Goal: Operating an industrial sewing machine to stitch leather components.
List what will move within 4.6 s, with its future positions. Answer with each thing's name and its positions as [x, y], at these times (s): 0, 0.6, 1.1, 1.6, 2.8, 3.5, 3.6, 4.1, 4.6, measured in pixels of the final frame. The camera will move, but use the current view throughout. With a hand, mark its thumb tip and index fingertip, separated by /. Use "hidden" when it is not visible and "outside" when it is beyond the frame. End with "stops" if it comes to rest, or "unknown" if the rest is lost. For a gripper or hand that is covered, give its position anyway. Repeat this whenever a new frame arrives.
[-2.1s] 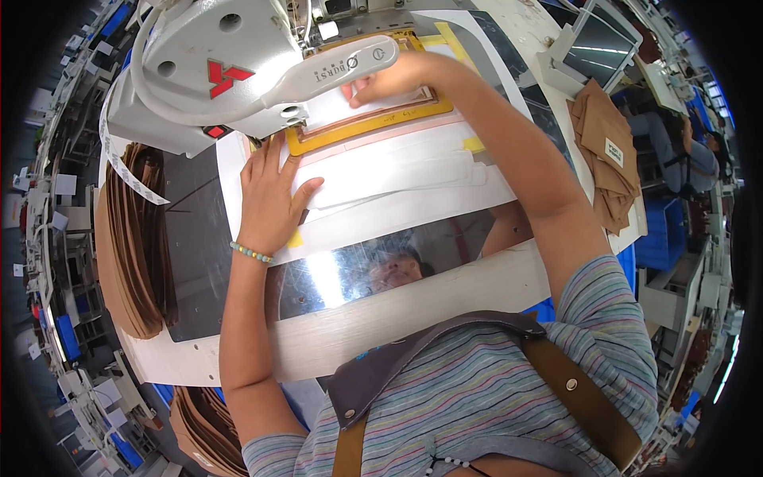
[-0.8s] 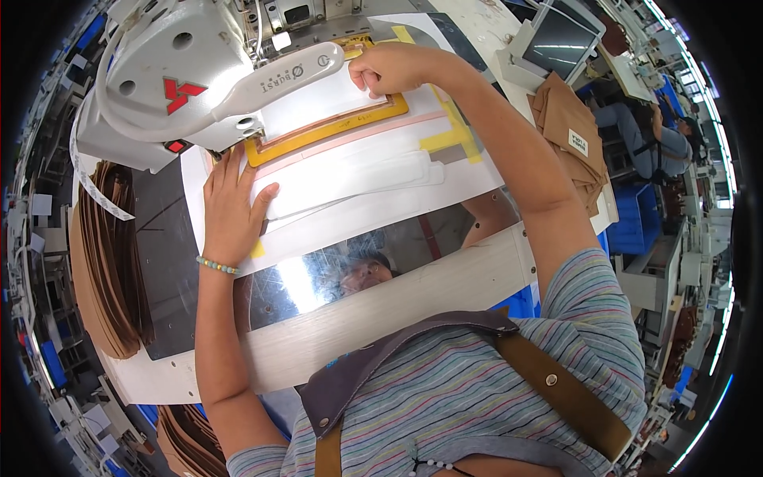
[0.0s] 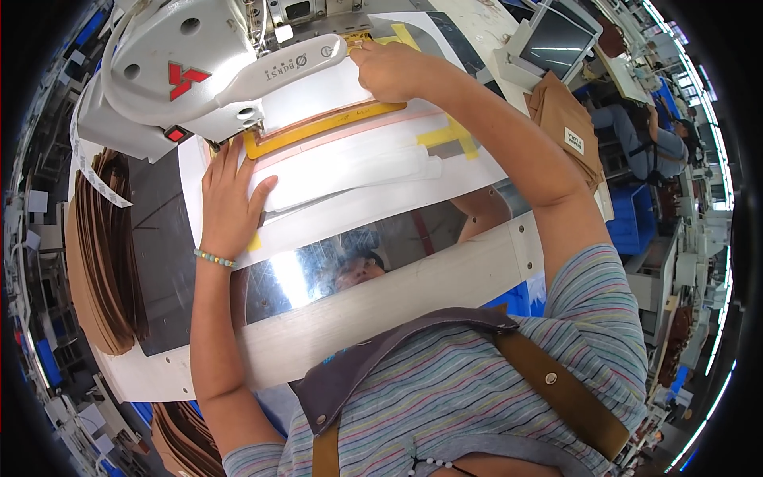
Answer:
large brown leather panel: hidden hidden hidden hidden [84, 264] [106, 263] [104, 269] [175, 242] [190, 232]
left hand: [267, 179]/[250, 143] [272, 178]/[253, 147] [277, 178]/[257, 148] [271, 176]/[249, 146] [83, 256]/[82, 250] [144, 269]/[144, 251] [139, 273]/[134, 255] [195, 276]/[189, 262] [136, 215]/[131, 216]
right hand: [374, 81]/[377, 87] [371, 87]/[378, 90] [260, 117]/[263, 131] [344, 112]/[332, 110] [352, 106]/[344, 108] [324, 160]/[307, 162] [304, 180]/[284, 183] [263, 209]/[252, 208] [267, 206]/[254, 205]

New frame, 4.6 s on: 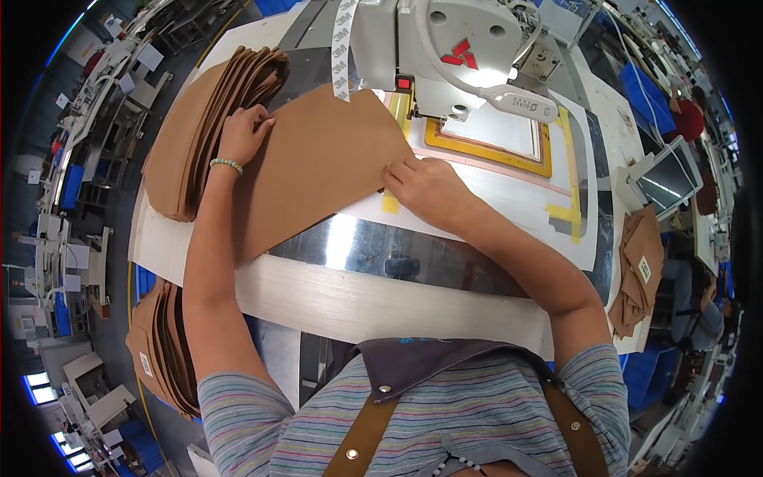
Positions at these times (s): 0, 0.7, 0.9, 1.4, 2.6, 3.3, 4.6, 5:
large brown leather panel: [316, 165] [296, 171] [299, 176] [316, 160] [493, 133] [508, 135] [496, 134] [496, 134]
left hand: [268, 120]/[261, 117] [147, 123]/[140, 113] [205, 138]/[191, 126] [255, 235]/[255, 223] [382, 145]/[396, 137] [378, 164]/[385, 132] [384, 170]/[388, 137] [380, 169]/[384, 140]
right hand: [403, 187]/[394, 179] [383, 209]/[379, 202] [386, 205]/[379, 196] [411, 179]/[403, 175] [567, 196]/[566, 192] [546, 210]/[558, 184] [558, 208]/[560, 185] [557, 209]/[560, 186]

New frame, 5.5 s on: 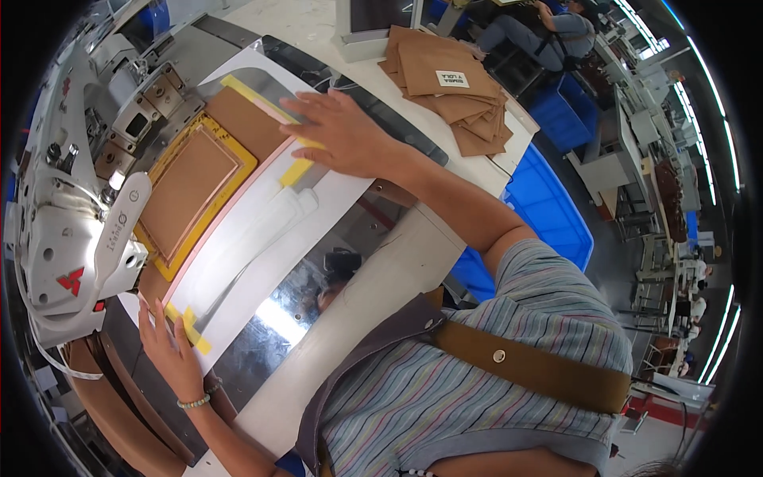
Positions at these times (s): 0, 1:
small brown leather piece with white label: [444, 69] [199, 157]
left hand: [172, 322]/[154, 299] [153, 285]/[144, 272]
right hand: [299, 151]/[289, 124] [210, 136]/[201, 132]

